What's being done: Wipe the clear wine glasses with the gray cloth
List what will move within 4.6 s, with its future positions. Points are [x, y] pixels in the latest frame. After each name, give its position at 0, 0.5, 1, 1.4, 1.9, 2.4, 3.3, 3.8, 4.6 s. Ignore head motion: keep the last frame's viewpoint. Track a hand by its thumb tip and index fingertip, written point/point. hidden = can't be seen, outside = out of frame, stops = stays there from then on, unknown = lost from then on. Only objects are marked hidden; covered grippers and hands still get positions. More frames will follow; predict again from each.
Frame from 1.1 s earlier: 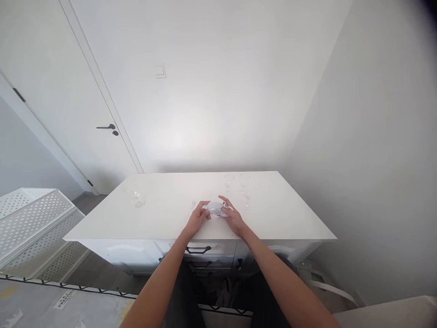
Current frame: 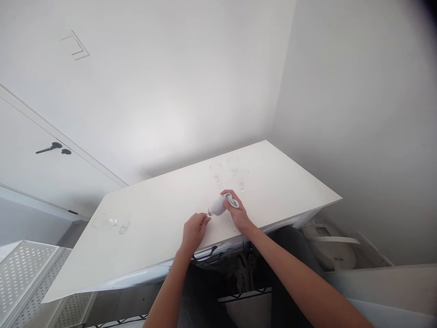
gray cloth: [223, 204] [217, 196] [212, 205] [210, 206] [200, 211] [212, 215] [205, 228] [224, 210] [220, 194]
clear wine glass: [216, 209] [214, 197] [208, 206] [209, 206] [201, 205] [205, 212] [194, 212] [188, 204] [182, 203]
left hand: [207, 217]/[208, 219] [210, 213]/[211, 223] [205, 214]/[206, 228] [214, 221]/[211, 229] [206, 218]/[205, 223] [197, 211]/[199, 204] [192, 215]/[203, 205] [180, 198]/[189, 195] [184, 207]/[180, 195]
right hand: [225, 198]/[222, 195] [221, 203]/[215, 199] [215, 195]/[204, 197] [203, 202]/[215, 189] [195, 210]/[196, 211] [207, 211]/[208, 208] [196, 227]/[199, 226] [219, 199]/[222, 197] [220, 188]/[221, 191]

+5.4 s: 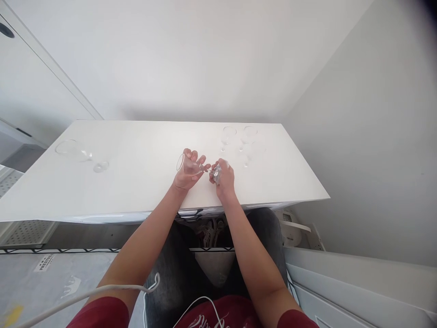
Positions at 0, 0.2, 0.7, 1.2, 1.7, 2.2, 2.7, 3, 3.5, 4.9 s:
gray cloth: [217, 173] [226, 171] [212, 183] [210, 183] [215, 179] [222, 176] [222, 175] [218, 179] [218, 179] [208, 180]
clear wine glass: [191, 166] [196, 161] [202, 165] [211, 161] [220, 157] [233, 153] stops
clear wine glass: [77, 153] [77, 153] [77, 153] [77, 153] [77, 153] [77, 153] [77, 153] [77, 153] [77, 153] [184, 174]
left hand: [199, 179]/[192, 159] [206, 167]/[197, 152] [213, 168]/[207, 154] [217, 169]/[210, 152] [213, 165]/[208, 145] [204, 157]/[201, 149] [194, 155]/[192, 160] [182, 171]/[178, 172] [69, 177]/[81, 174] [198, 174]/[190, 170]
right hand: [220, 160]/[218, 168] [219, 168]/[220, 172] [209, 184]/[204, 176] [209, 184]/[206, 173] [213, 181]/[212, 174] [220, 177]/[222, 170] [220, 177]/[224, 169] [216, 181]/[219, 176] [216, 181]/[219, 179] [215, 184]/[210, 182]

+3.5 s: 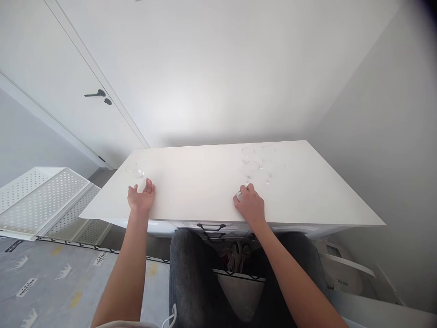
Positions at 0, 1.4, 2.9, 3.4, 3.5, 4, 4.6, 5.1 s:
gray cloth: [240, 194] [229, 193] [222, 198] [242, 201] [242, 200] [235, 195] [232, 203] [232, 205]
clear wine glass: [137, 173] [209, 188] [198, 185] [203, 185] [207, 186] [211, 189] [209, 188] [206, 192]
left hand: [130, 187]/[136, 186] [221, 188]/[213, 184] [213, 181]/[206, 183] [216, 183]/[212, 183] [220, 188]/[215, 186] [226, 197]/[218, 189] [222, 195]/[216, 186] [221, 197]/[215, 190]
right hand: [238, 195]/[240, 194] [236, 198]/[231, 195] [228, 197]/[229, 192] [251, 185]/[248, 191] [252, 185]/[250, 192] [237, 193]/[250, 176] [239, 198]/[240, 203] [243, 199]/[247, 205]

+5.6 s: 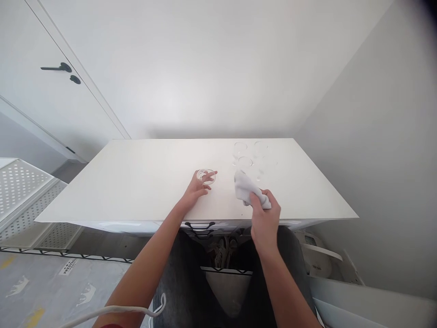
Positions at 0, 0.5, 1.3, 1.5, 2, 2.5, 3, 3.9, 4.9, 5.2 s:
gray cloth: [249, 190] [216, 191] [216, 191] [221, 189] [225, 191] [236, 191] [249, 191] [234, 204] [229, 173] [227, 190]
clear wine glass: [204, 177] [208, 182] [213, 184] [218, 184] [221, 186] [228, 188] [231, 188] [231, 202] [225, 188] [229, 194]
left hand: [209, 191]/[208, 174] [210, 182]/[215, 176] [214, 187]/[212, 179] [216, 191]/[218, 174] [217, 191]/[218, 180] [211, 182]/[212, 174] [219, 190]/[217, 193] [218, 196]/[217, 199] [215, 192]/[211, 198] [220, 196]/[215, 199]
right hand: [251, 193]/[255, 203] [213, 199]/[215, 190] [212, 195]/[218, 178] [232, 188]/[228, 180] [234, 188]/[233, 182] [238, 188]/[236, 184] [254, 190]/[253, 182] [238, 186]/[231, 194] [216, 193]/[208, 190] [227, 180]/[219, 184]

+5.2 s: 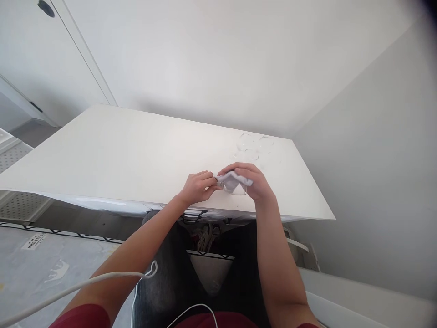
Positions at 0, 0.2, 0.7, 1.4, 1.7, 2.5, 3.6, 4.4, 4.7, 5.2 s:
gray cloth: [233, 180] [229, 171] [208, 162] [208, 171] [208, 184] [213, 177] [213, 182] [233, 195] [239, 205] hidden
clear wine glass: [231, 185] [228, 174] [212, 154] [212, 153] [205, 164] [205, 165] [206, 161] [210, 167] [212, 171] [244, 178]
left hand: [220, 186]/[214, 188] [217, 179]/[214, 183] [209, 168]/[205, 182] [210, 168]/[209, 165] [208, 166]/[212, 160] [212, 175]/[209, 157] [210, 170]/[209, 156] [215, 176]/[215, 157] [218, 179]/[218, 161] [219, 174]/[220, 167]
right hand: [235, 170]/[224, 173] [245, 167]/[234, 159] [215, 167]/[214, 153] [211, 171]/[208, 162] [214, 172]/[207, 179] [213, 178]/[211, 172] [226, 171]/[222, 178] [214, 195]/[210, 185] [216, 202]/[212, 185] [241, 205]/[238, 188]

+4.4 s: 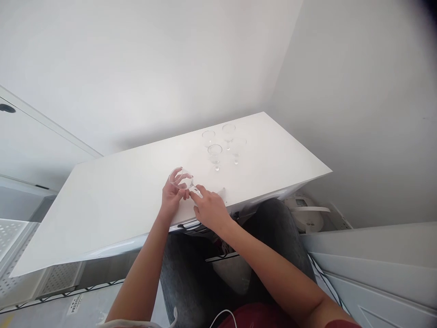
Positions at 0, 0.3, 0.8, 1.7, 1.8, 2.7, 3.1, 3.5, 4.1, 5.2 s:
gray cloth: [217, 195] [227, 202] hidden hidden hidden hidden hidden hidden hidden hidden
clear wine glass: [215, 155] [215, 155] [215, 155] [215, 155] [215, 155] [215, 152] [214, 151] [213, 155] [190, 170] [121, 199]
clear wine glass: [183, 180] [188, 182] [222, 175] [247, 169] [247, 169] [242, 163] [237, 159] [233, 158] [212, 172] [144, 195]
clear wine glass: [209, 138] [209, 138] [209, 138] [209, 138] [209, 138] [209, 138] [210, 138] [208, 142] [185, 157] [116, 184]
clear wine glass: [229, 132] [229, 132] [229, 132] [229, 132] [229, 132] [229, 132] [229, 131] [229, 132] [201, 146] [134, 170]
clear wine glass: [238, 149] [238, 149] [238, 149] [238, 149] [238, 149] [239, 145] [237, 144] [236, 144] [212, 158] [146, 180]
left hand: [184, 189]/[182, 170] [190, 189]/[187, 171] [190, 185]/[192, 176] [210, 175]/[206, 163] [214, 174]/[210, 159] [219, 168]/[217, 162] [216, 167]/[217, 161] [215, 170]/[215, 164] [195, 185]/[196, 182] [137, 209]/[144, 204]
right hand: [198, 204]/[191, 196] [203, 209]/[196, 194] [229, 202]/[222, 186] [272, 183]/[261, 179] [260, 179]/[253, 172] [234, 177]/[228, 165] [230, 173]/[224, 161] [227, 172]/[222, 159] [208, 188]/[200, 175] [149, 212]/[145, 197]

